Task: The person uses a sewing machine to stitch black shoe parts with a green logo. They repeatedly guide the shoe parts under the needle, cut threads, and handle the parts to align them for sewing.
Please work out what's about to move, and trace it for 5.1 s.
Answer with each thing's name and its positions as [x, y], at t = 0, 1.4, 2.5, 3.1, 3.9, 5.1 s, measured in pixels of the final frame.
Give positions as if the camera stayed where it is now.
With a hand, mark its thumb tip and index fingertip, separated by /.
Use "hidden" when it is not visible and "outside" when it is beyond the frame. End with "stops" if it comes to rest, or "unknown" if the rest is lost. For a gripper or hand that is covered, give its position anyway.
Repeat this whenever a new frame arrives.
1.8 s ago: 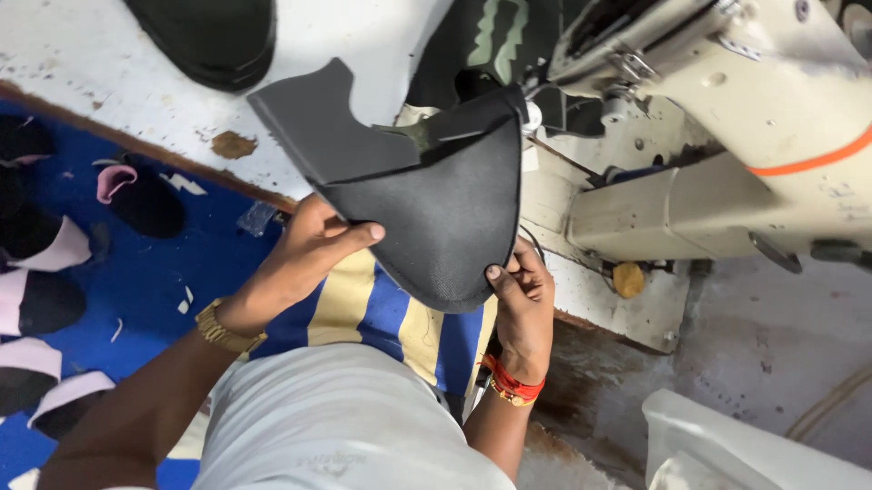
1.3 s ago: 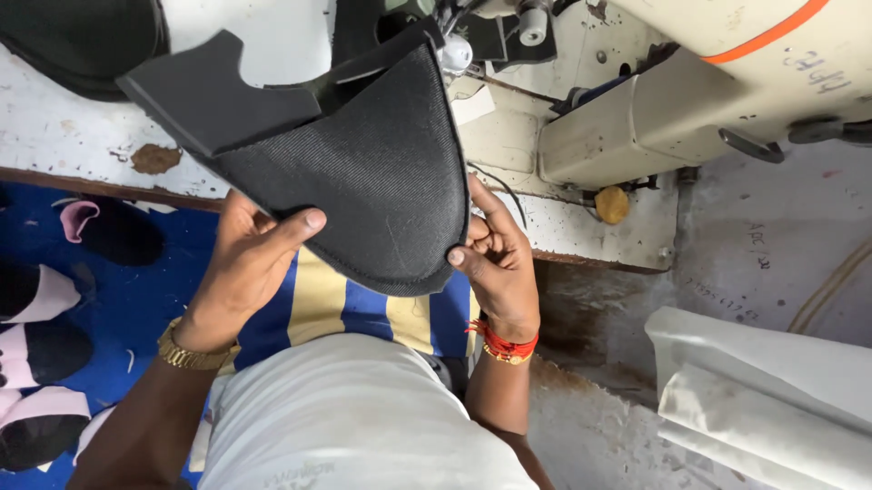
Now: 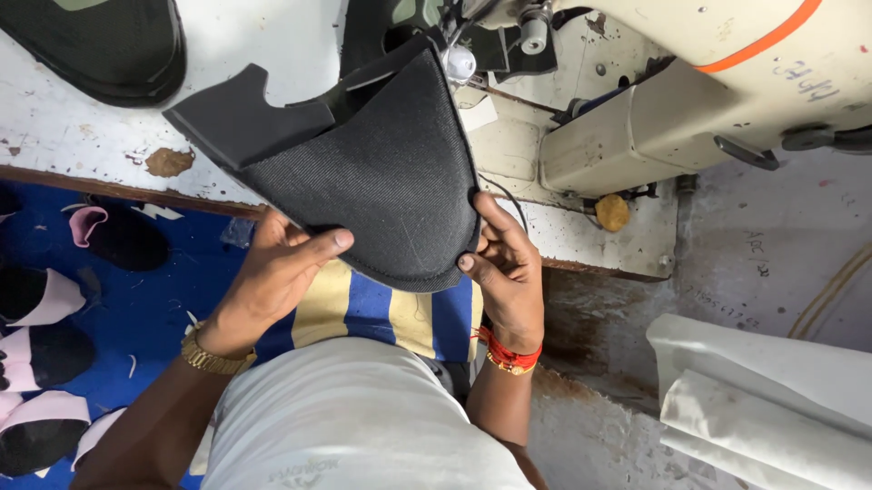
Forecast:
black shoe upper with green logo: [357, 170] [388, 177] [379, 167] [366, 163] [352, 164] [364, 172]
left hand: [334, 239]/[328, 205] [403, 269]/[404, 260] [380, 249]/[389, 245] [346, 203]/[334, 228] [339, 202]/[338, 209] [367, 228]/[371, 214]
right hand: [460, 262]/[481, 198] [494, 237]/[495, 198] [470, 191]/[481, 160] [465, 189]/[472, 162] [464, 188]/[470, 165] [467, 179]/[466, 158]

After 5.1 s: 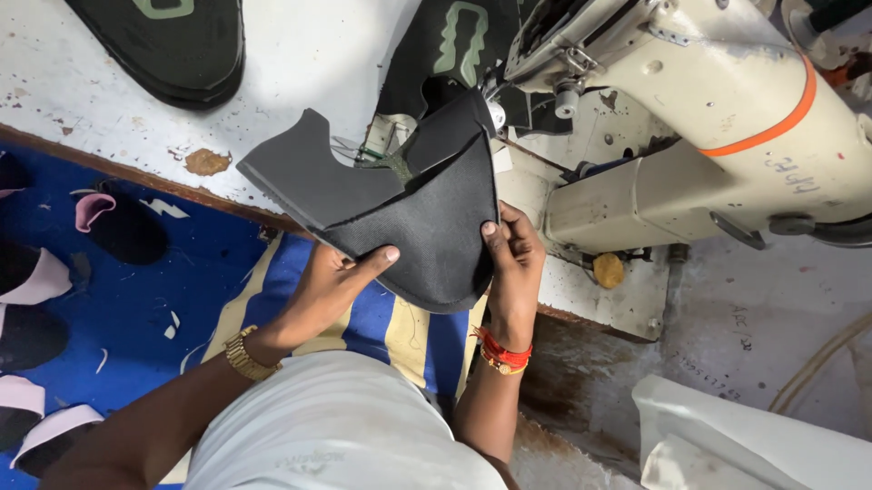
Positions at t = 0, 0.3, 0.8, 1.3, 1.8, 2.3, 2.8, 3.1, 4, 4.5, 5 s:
black shoe upper with green logo: [395, 204] [400, 207] [418, 209] [431, 213] [412, 210] [404, 208] [397, 202] [404, 201] [385, 159] [309, 97] [297, 78]
left hand: [391, 255]/[396, 242] [394, 264]/[397, 245] [389, 260]/[391, 236] [389, 259]/[394, 233] [383, 261]/[385, 240] [379, 258]/[384, 244] [374, 252]/[370, 236] [368, 244]/[369, 235] [353, 222]/[359, 170] [249, 107]/[256, 87] [199, 7]/outside
right hand: [486, 224]/[487, 205] [487, 231]/[491, 208] [498, 303]/[522, 241] [502, 338]/[538, 263] [503, 312]/[540, 245] [482, 291]/[513, 226] [507, 254]/[525, 201] [506, 273]/[504, 241] [431, 195]/[439, 156] [381, 226]/[372, 186] [399, 245]/[394, 226]

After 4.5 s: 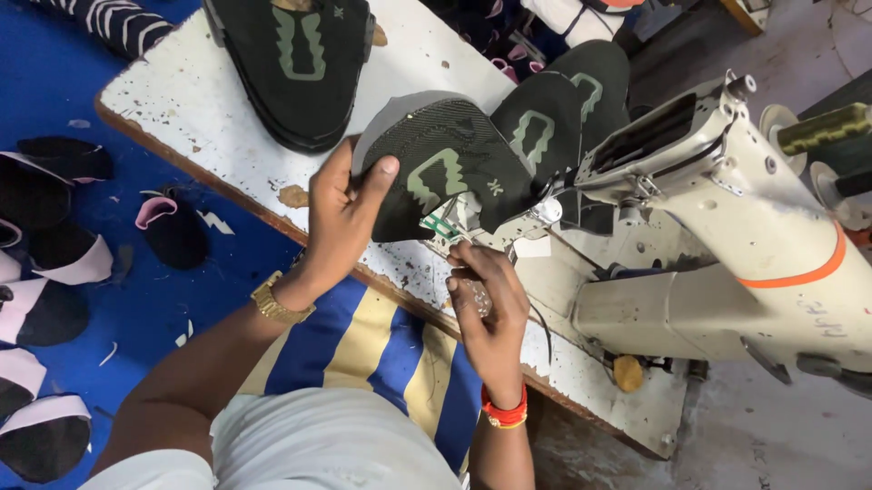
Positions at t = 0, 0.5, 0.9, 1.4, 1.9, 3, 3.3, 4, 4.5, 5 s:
black shoe upper with green logo: [439, 166] [433, 149] [435, 138] [441, 141] [437, 145] [460, 166] [497, 181] [455, 268] [457, 264] [444, 243]
left hand: [392, 162]/[398, 147] [384, 83]/[385, 68] [398, 41]/[392, 32] [410, 42]/[400, 44] [406, 69]/[389, 3] [438, 116]/[441, 84] [468, 235]/[476, 230] [472, 283]/[474, 211] [462, 266]/[469, 249] [460, 311]/[477, 282]
right hand: [456, 282]/[461, 246] [445, 298]/[445, 280] [457, 299]/[455, 285] [458, 299]/[453, 289] [455, 300]/[452, 285] [456, 297]/[453, 282] [484, 305]/[468, 293] [481, 300]/[491, 266] stops

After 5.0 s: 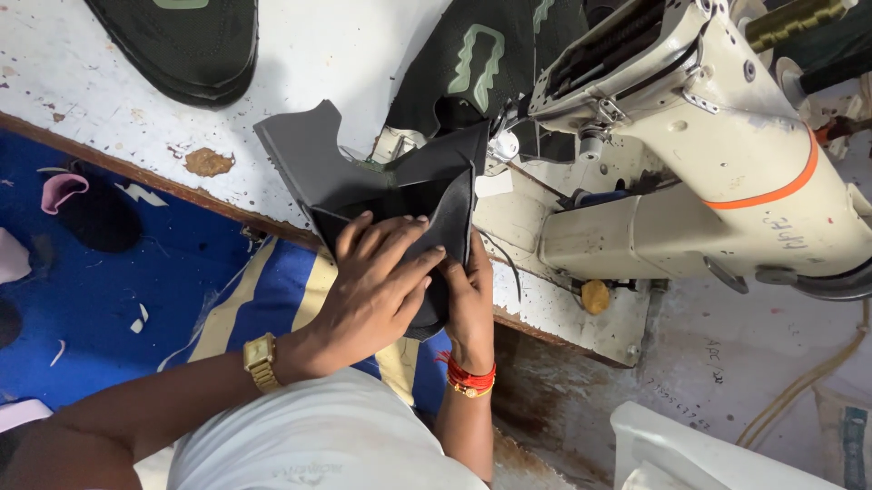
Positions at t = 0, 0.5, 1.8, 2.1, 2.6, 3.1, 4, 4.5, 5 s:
black shoe upper with green logo: [395, 204] [392, 210] [415, 250] [409, 251] [411, 258] [414, 259] [399, 259] [390, 259] [382, 250]
left hand: [423, 278]/[436, 245] [412, 294]/[430, 265] [441, 292]/[439, 223] [441, 289]/[433, 214] [430, 285]/[427, 226] [399, 339]/[415, 265] [338, 298]/[388, 254] [330, 279]/[375, 241] [302, 237]/[340, 192]
right hand: [444, 256]/[450, 219] [444, 257]/[449, 219] [456, 276]/[463, 240] [455, 277]/[467, 241] [451, 280]/[460, 242] [446, 283]/[456, 244] [438, 285]/[449, 243] [432, 289]/[445, 243] [428, 305]/[433, 251]

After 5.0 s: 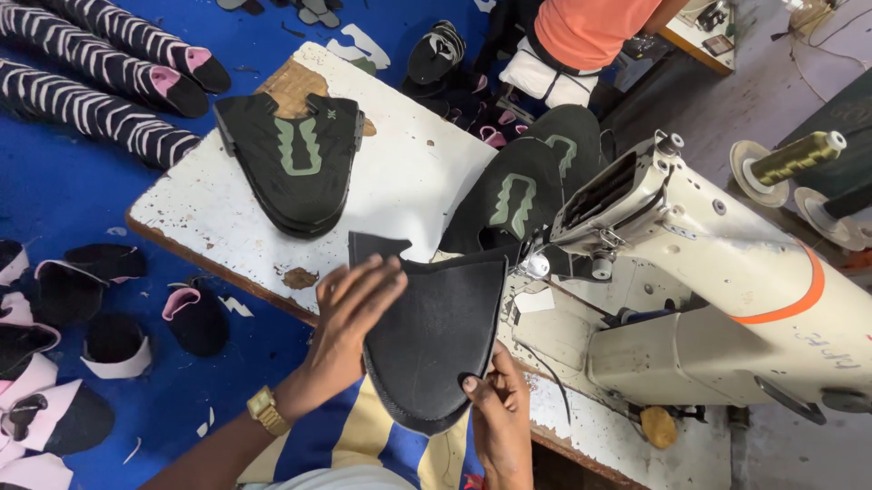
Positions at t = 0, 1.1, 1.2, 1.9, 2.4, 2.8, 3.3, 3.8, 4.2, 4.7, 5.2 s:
black shoe upper with green logo: [429, 329] [438, 338] [433, 341] [434, 340] [438, 339] [439, 337] [440, 257] [504, 157] [492, 189] stops
black shoe upper with green logo: [294, 157] [294, 157] [294, 157] [294, 157] [294, 157] [294, 157] [294, 157] [294, 157] [294, 157] [286, 145] [291, 134]
left hand: [367, 314]/[402, 279] [390, 391]/[440, 281] [414, 360]/[454, 274] [447, 301]/[467, 251] [367, 358]/[417, 303] [400, 349]/[425, 296] [400, 264]/[405, 245] [507, 125]/[511, 74] [419, 193]/[400, 136] [333, 219]/[318, 176] [335, 201]/[318, 156]
right hand: [466, 382]/[472, 334] [487, 374]/[477, 321] [482, 376]/[475, 322] [479, 383]/[476, 328] [489, 369]/[482, 322] [490, 370]/[481, 322] [481, 376]/[474, 329] [469, 368]/[467, 336] [467, 378]/[463, 350] [458, 374]/[454, 351] [452, 381]/[448, 358]

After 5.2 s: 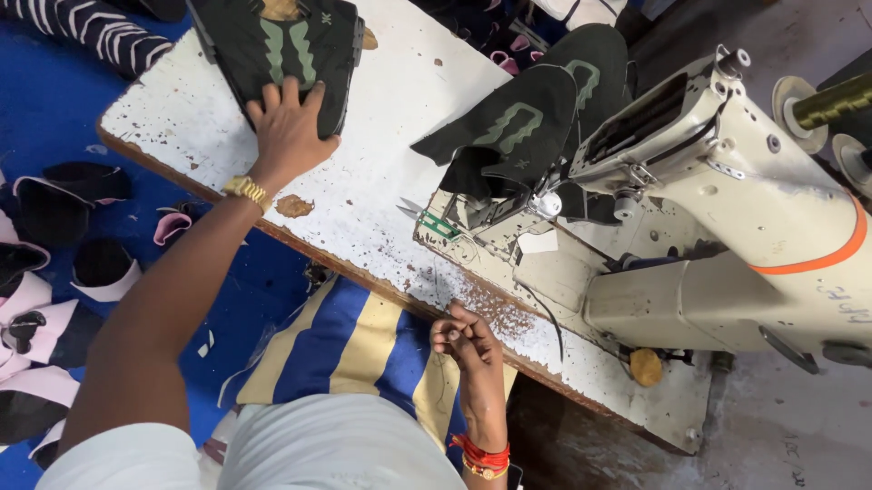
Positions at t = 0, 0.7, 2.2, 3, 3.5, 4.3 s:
black shoe upper with green logo: [283, 57] [312, 34] [479, 260] [497, 244] [480, 240] [488, 223]
left hand: [335, 140]/[316, 88] [259, 62]/[257, 70] [493, 236]/[517, 190] [511, 214]/[532, 181] [506, 208]/[523, 178] [499, 207]/[520, 171]
right hand: [456, 333]/[453, 309] [428, 320]/[421, 299] [502, 249]/[494, 246] [523, 221]/[513, 222] [563, 207]/[564, 204] [559, 197]/[561, 199]

